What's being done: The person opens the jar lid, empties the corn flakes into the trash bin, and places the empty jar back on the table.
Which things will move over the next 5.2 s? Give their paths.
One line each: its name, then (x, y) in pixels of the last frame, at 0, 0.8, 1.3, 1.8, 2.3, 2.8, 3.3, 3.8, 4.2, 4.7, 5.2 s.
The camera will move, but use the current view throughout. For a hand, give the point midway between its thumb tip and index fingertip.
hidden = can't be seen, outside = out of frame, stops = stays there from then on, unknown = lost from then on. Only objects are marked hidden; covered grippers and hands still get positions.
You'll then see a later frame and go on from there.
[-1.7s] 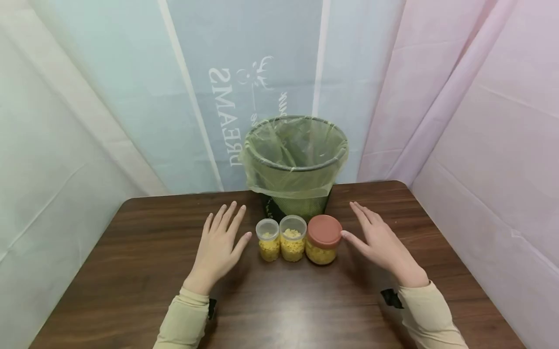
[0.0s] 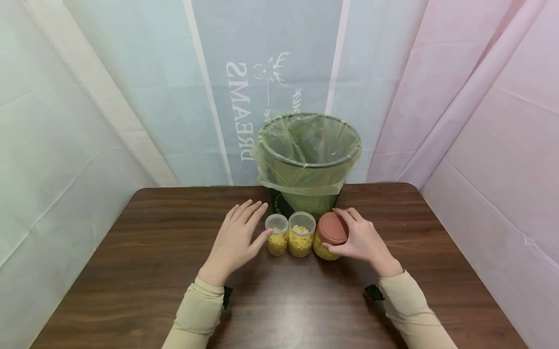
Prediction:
clear glass jar with corn flakes: (328, 245) (332, 238) (333, 233) (323, 232) (313, 233) (308, 233) (306, 236) (305, 236) (300, 234) stops
round reddish-brown jar lid: (333, 228) (344, 224) (352, 220) (347, 219) (342, 220) (336, 223) (334, 225) (329, 223) (323, 222) stops
left hand: (272, 219) (288, 220) (303, 227) (309, 232) (311, 236) (311, 239) (311, 241) (308, 241) (303, 236) stops
right hand: (335, 229) (344, 223) (349, 221) (346, 220) (340, 221) (336, 223) (334, 225) (328, 215) (325, 208) stops

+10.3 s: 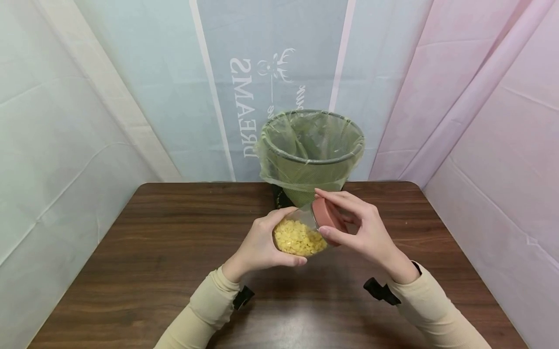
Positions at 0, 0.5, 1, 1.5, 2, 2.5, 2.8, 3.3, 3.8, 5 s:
clear glass jar with corn flakes: (300, 231) (301, 231) (302, 226) (300, 222) (301, 226) (302, 226) (302, 225) (300, 223) (302, 222) (287, 206)
round reddish-brown jar lid: (328, 216) (329, 215) (327, 212) (325, 208) (328, 211) (329, 213) (329, 211) (328, 207) (331, 204) (350, 196)
left hand: (306, 237) (308, 236) (308, 230) (307, 228) (309, 232) (309, 234) (309, 231) (307, 228) (309, 229) (291, 217)
right hand: (325, 212) (324, 209) (332, 194) (330, 197) (330, 202) (331, 202) (335, 194) (330, 200) (333, 199) (352, 194)

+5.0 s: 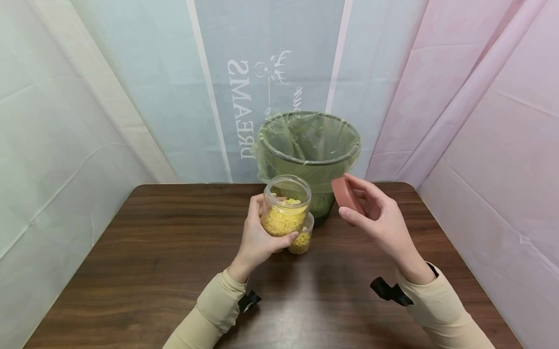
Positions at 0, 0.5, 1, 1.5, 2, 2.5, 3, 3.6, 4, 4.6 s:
clear glass jar with corn flakes: (286, 207) (271, 206) (254, 202) (241, 205) (230, 206) (220, 207) (212, 207) (207, 208) stops
round reddish-brown jar lid: (348, 197) (359, 200) (365, 201) (366, 201) (367, 202) (368, 202) (368, 199) (370, 198) (370, 196) (367, 191)
left hand: (290, 218) (277, 217) (261, 208) (249, 210) (237, 212) (228, 212) (219, 212) (213, 213) stops
right hand: (350, 194) (361, 195) (368, 196) (369, 196) (371, 197) (371, 199) (372, 198) (375, 198) (375, 196) (373, 192)

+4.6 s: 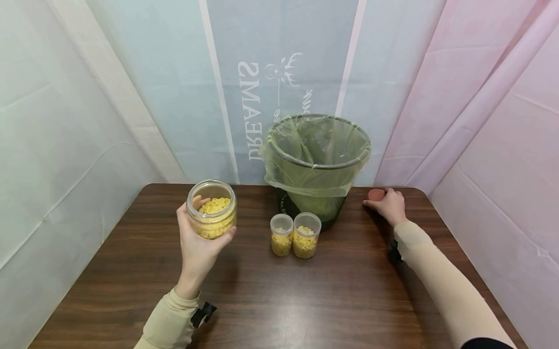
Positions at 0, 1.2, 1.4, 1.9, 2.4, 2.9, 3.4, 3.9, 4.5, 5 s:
clear glass jar with corn flakes: (212, 209) (213, 211) (213, 210) (213, 210) (213, 210) (212, 211) (215, 210) (217, 205) (222, 200) (225, 194)
left hand: (218, 215) (219, 215) (218, 215) (218, 215) (218, 215) (218, 216) (221, 215) (225, 211) (228, 205) (231, 199)
right hand: (382, 197) (380, 198) (380, 197) (381, 198) (385, 191) (390, 188) (393, 188) (393, 185) (394, 180) (392, 169)

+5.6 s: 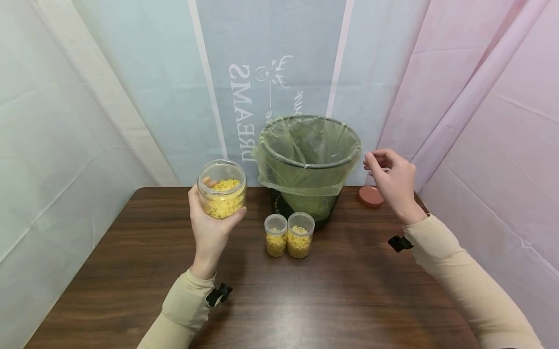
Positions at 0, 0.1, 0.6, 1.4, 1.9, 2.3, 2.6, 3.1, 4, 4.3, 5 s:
clear glass jar with corn flakes: (222, 189) (223, 189) (224, 187) (228, 176) (235, 161) (240, 149) (244, 141) (249, 135) (258, 119) (260, 116) (263, 117)
left hand: (228, 195) (229, 195) (230, 193) (232, 181) (238, 165) (240, 155) (245, 149) (250, 138) (259, 123) (260, 119) (261, 116)
right hand: (374, 154) (373, 151) (363, 146) stops

